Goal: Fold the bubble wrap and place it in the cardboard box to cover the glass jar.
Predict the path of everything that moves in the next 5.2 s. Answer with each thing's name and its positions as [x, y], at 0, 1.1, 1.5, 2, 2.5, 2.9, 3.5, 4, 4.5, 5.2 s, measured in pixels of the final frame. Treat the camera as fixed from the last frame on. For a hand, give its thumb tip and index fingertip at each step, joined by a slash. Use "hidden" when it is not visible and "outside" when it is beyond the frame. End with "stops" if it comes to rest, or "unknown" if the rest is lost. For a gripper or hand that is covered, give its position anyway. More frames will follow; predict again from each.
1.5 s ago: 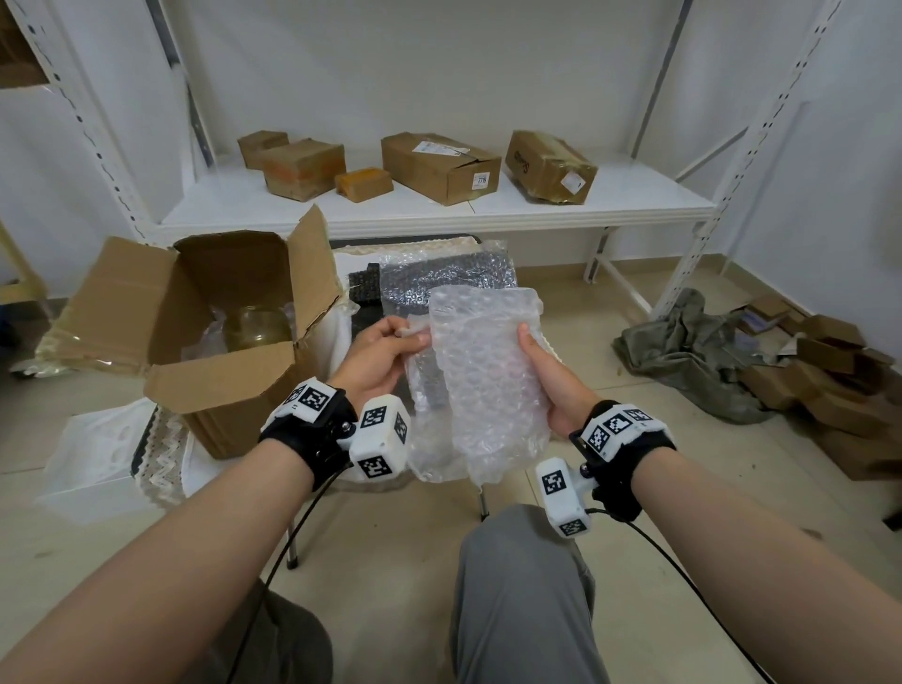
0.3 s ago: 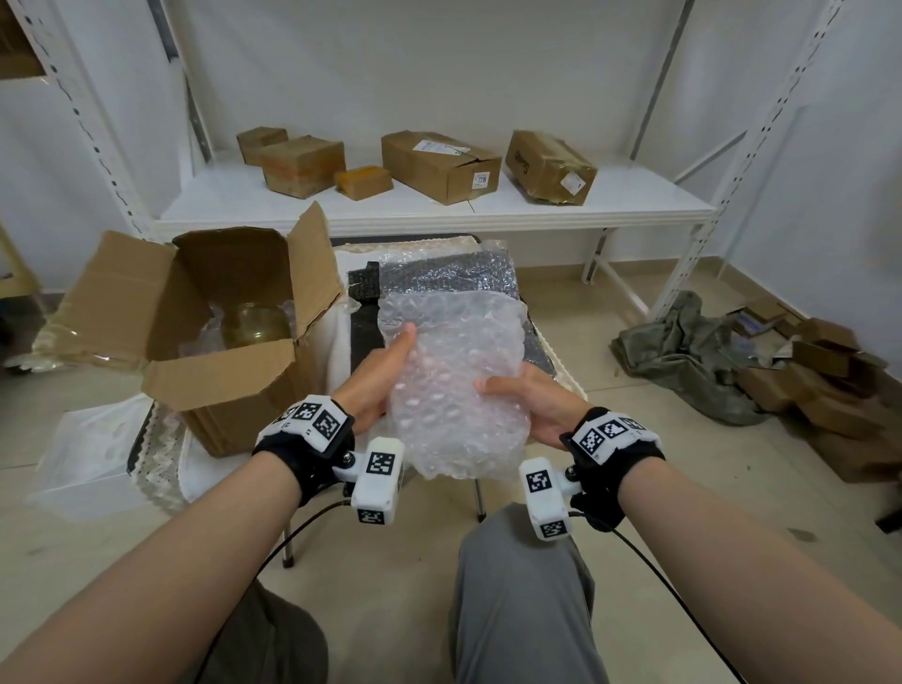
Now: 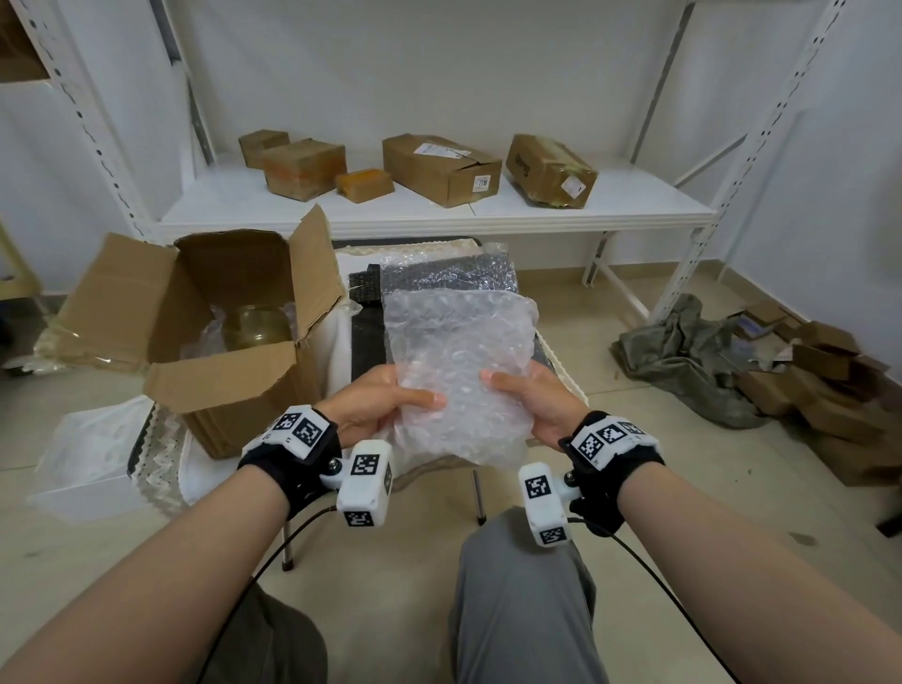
large-bubble clear bubble wrap: [459, 375] [458, 363] [460, 362] [458, 369] [462, 381] [489, 361] [375, 240] [233, 213] [230, 231] [221, 260]
left hand: [443, 406]/[444, 385] [436, 413]/[438, 407] [439, 388]/[444, 395] [431, 383]/[442, 371] [410, 361]/[437, 355] [467, 313]/[469, 335] [338, 256]/[345, 177] [218, 242]/[181, 186] [225, 256]/[185, 212] [214, 273]/[172, 215]
right hand: [478, 378]/[477, 363] [481, 371]/[474, 378] [491, 360]/[478, 373] [488, 379]/[476, 363] [510, 344]/[477, 359] [513, 357]/[507, 345] [424, 241]/[407, 172] [249, 207]/[259, 176] [242, 225]/[256, 213] [202, 238]/[237, 237]

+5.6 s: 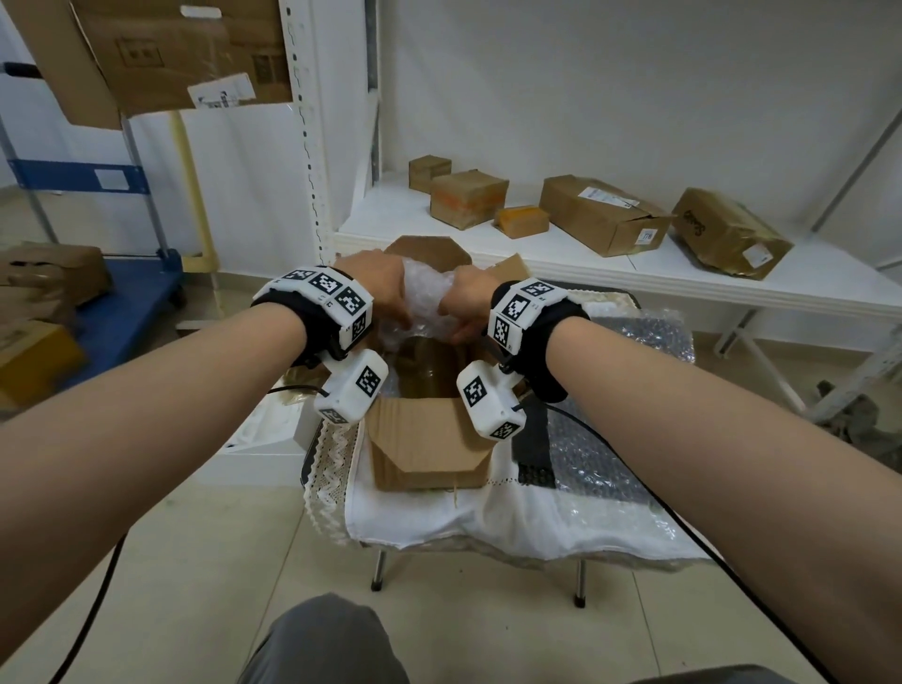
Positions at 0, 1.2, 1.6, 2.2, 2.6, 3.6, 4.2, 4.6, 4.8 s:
large-bubble clear bubble wrap: [423, 296] [419, 298] [417, 300] [419, 297] [422, 293] [426, 308] [422, 328] stops
left hand: [413, 325]/[394, 306] [384, 351]/[409, 331] [388, 357]/[407, 342] [395, 362]/[414, 338] [398, 360]/[410, 331] [425, 305]/[419, 280] [397, 356]/[413, 321] [410, 353]/[419, 340] [404, 352]/[420, 336]
right hand: [431, 313]/[443, 302] [448, 332]/[447, 338] [446, 347]/[436, 341] [436, 342]/[426, 336] [433, 337]/[425, 333] [441, 289]/[443, 271] [447, 339]/[444, 333] [458, 343]/[455, 351] [457, 351]/[440, 340]

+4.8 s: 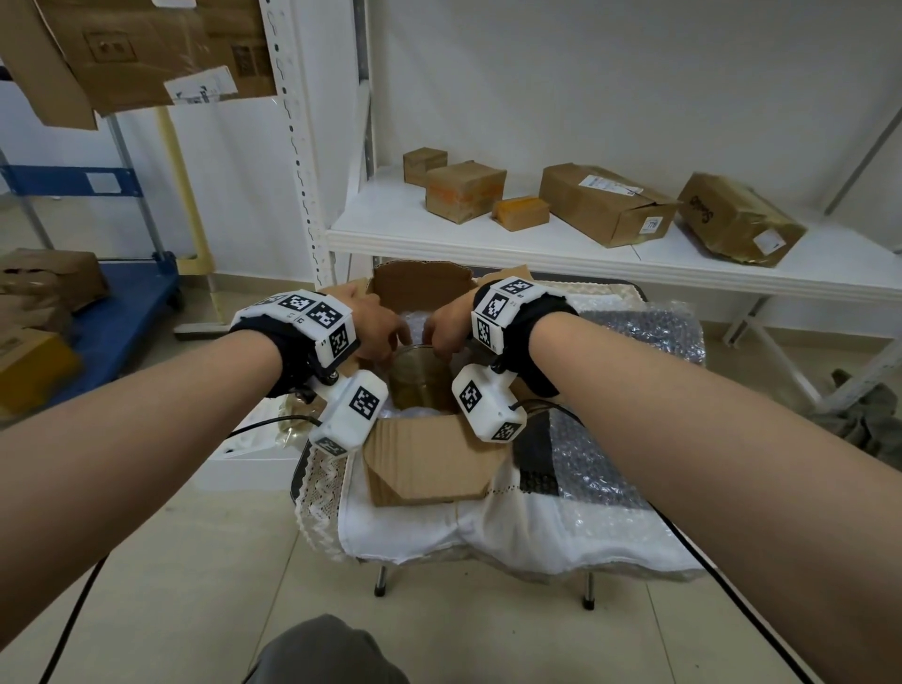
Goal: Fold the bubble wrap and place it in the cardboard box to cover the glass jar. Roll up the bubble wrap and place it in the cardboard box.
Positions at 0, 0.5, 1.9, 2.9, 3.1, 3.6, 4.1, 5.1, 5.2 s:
small-bubble clear bubble wrap sheet: [603, 451] [603, 451] [603, 451] [630, 408] [629, 408] [635, 417] [624, 412] [627, 429] [627, 430]
left hand: [395, 356]/[412, 337] [383, 356]/[406, 333] [651, 332]/[639, 345] [577, 425]/[572, 405] [572, 426]/[564, 404] [563, 441]/[580, 402] [544, 409]/[545, 411] [574, 405]/[554, 412] [569, 414]/[559, 422]
right hand: [451, 354]/[434, 341] [443, 353]/[430, 341] [627, 259]/[610, 263] [707, 422]/[701, 417] [713, 424]/[702, 419] [739, 442]/[713, 432] [727, 459]/[706, 434] [713, 428]/[705, 443] [707, 438]/[704, 452]

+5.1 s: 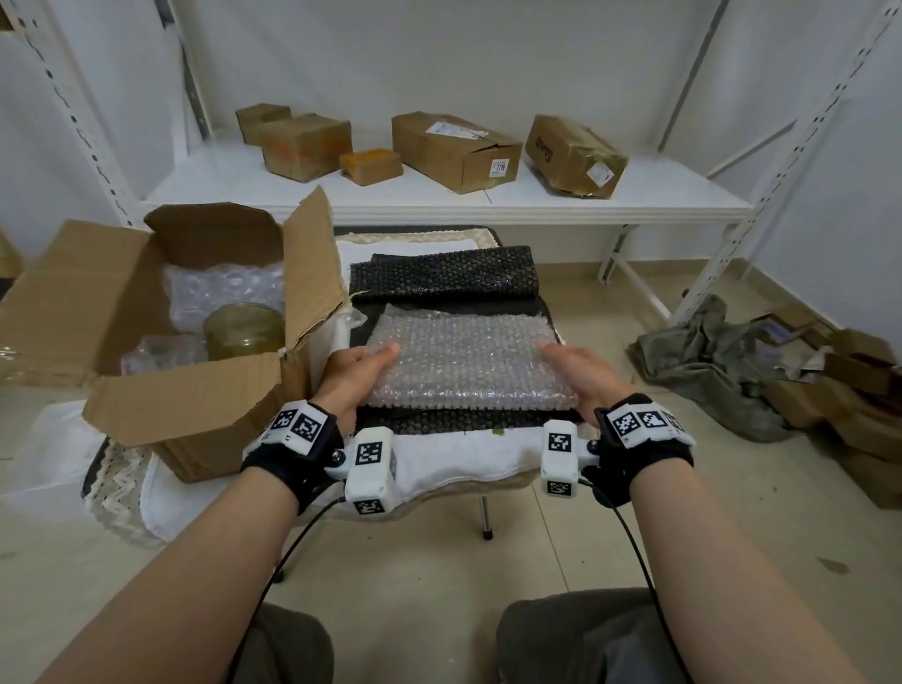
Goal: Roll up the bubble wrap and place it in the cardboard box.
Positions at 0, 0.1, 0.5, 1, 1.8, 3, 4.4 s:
small-bubble clear bubble wrap sheet: [465, 360] [465, 360] [460, 374] [464, 374] [469, 356] [476, 343] [534, 343]
left hand: [404, 343]/[393, 356] [402, 353]/[396, 364] [390, 340]/[384, 371] [399, 362]/[388, 372] [390, 342]/[412, 331] [429, 339]/[408, 321] [481, 353]/[484, 351]
right hand: [533, 342]/[533, 359] [531, 354]/[532, 367] [525, 361]/[535, 376] [526, 362]/[544, 371] [550, 336]/[533, 318] [539, 312]/[549, 311] [548, 318]/[559, 316]

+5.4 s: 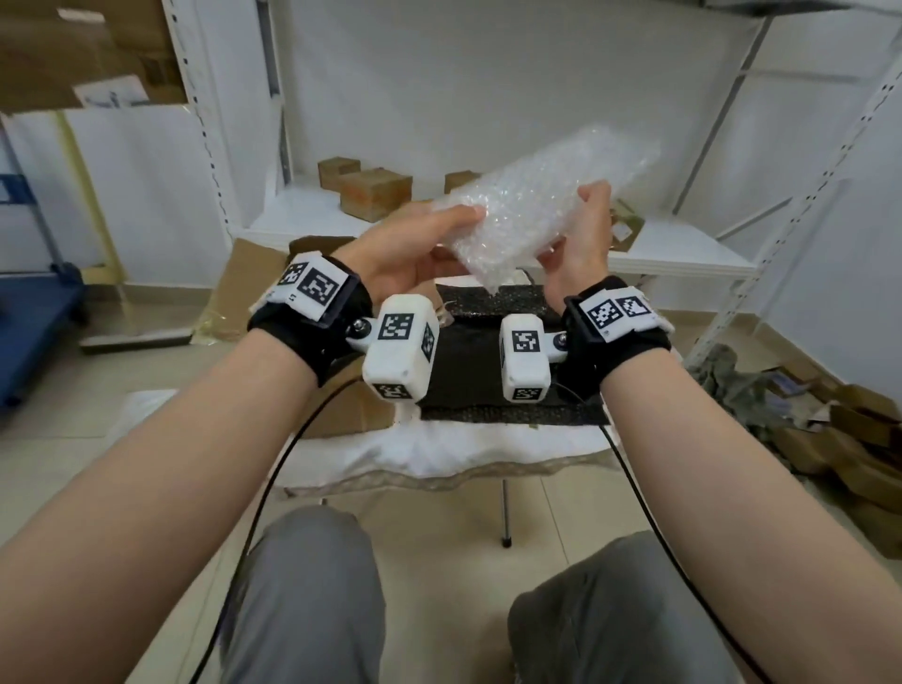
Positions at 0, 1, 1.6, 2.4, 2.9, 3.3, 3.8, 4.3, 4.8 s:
small-bubble clear bubble wrap sheet: [543, 202] [406, 266] [423, 248] [431, 289] [369, 267] [355, 271] [354, 288] [363, 290] [375, 294]
open cardboard box: [324, 360] [340, 348] [351, 329] [367, 368] [356, 375] stops
left hand: [480, 211]/[481, 216] [294, 323]/[283, 269] [293, 291]/[284, 251] [308, 331]/[296, 285] [308, 312]/[284, 302] [327, 198]/[308, 194] [351, 225]/[352, 231] [359, 289]/[371, 216] [373, 275]/[353, 261]
right hand: [573, 186]/[555, 195] [401, 271]/[416, 264] [429, 255]/[441, 248] [430, 280]/[442, 287] [378, 250]/[384, 251] [370, 269]/[366, 253] [358, 276]/[354, 264] [368, 249]/[360, 257] [372, 265]/[407, 234]

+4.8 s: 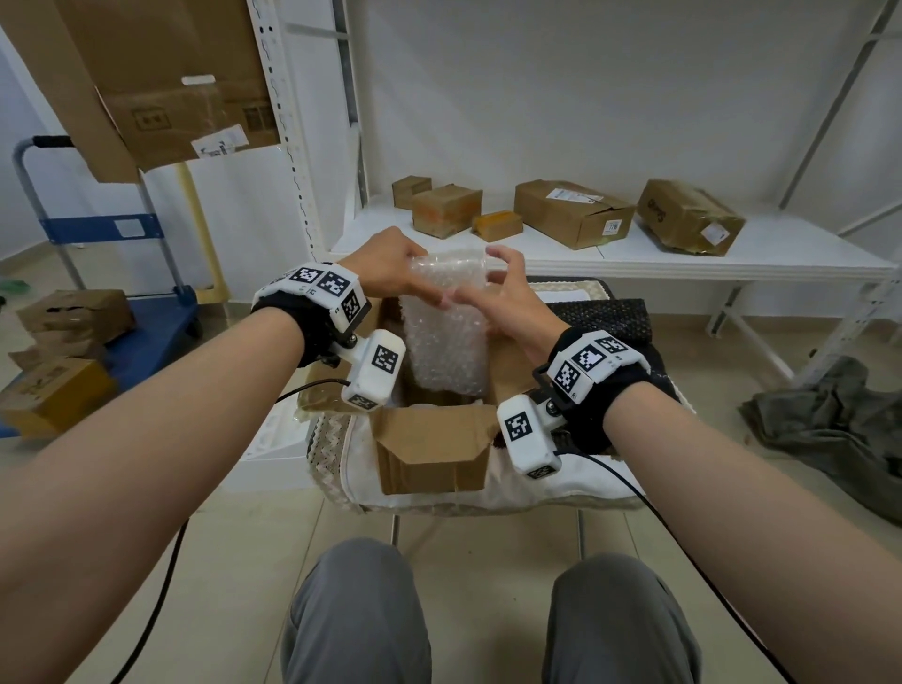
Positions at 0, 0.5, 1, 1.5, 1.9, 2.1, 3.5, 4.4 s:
small-bubble clear bubble wrap sheet: [448, 322] [460, 338] [458, 357] [455, 365] [461, 374] [461, 376] [454, 369] [481, 343]
left hand: [447, 303]/[428, 290] [464, 315]/[448, 307] [449, 337]/[431, 328] [441, 388]/[446, 379] [458, 407]/[438, 405] [448, 405]/[441, 408] [427, 383]/[437, 390] [462, 361]/[480, 355]
right hand: [446, 295]/[480, 259] [455, 333]/[477, 267] [444, 344]/[468, 302] [445, 357]/[448, 309] [439, 355]/[460, 320] [442, 357]/[460, 322] [460, 354]/[454, 345] [473, 390]/[465, 380]

